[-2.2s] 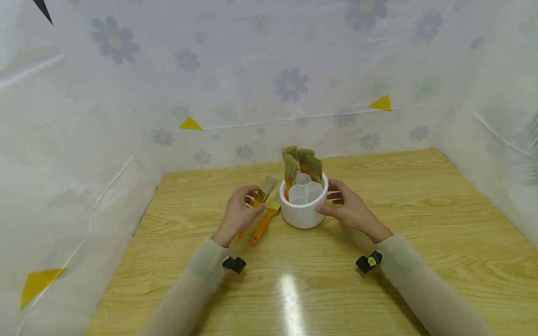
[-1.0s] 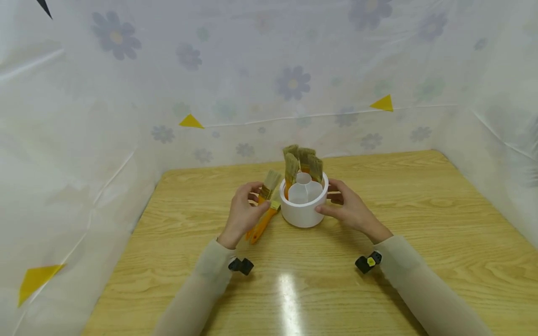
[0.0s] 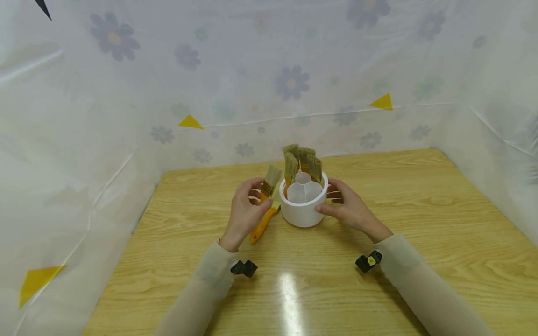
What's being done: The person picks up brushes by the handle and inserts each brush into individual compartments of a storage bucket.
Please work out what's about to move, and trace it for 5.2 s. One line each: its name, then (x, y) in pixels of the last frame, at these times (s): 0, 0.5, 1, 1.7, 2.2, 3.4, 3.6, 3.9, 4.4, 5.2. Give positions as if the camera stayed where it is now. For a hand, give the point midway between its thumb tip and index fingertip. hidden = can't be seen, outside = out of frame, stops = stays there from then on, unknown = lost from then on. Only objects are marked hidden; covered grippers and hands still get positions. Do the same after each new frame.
orange-handled paintbrush: (263, 198) (269, 193) (272, 191) (276, 188) (280, 186) (285, 169) (287, 166) (288, 165) (288, 165) (290, 170)
left hand: (272, 189) (278, 184) (279, 182) (282, 179) (287, 178) (292, 159) (293, 158) (293, 155) (291, 156) (293, 160)

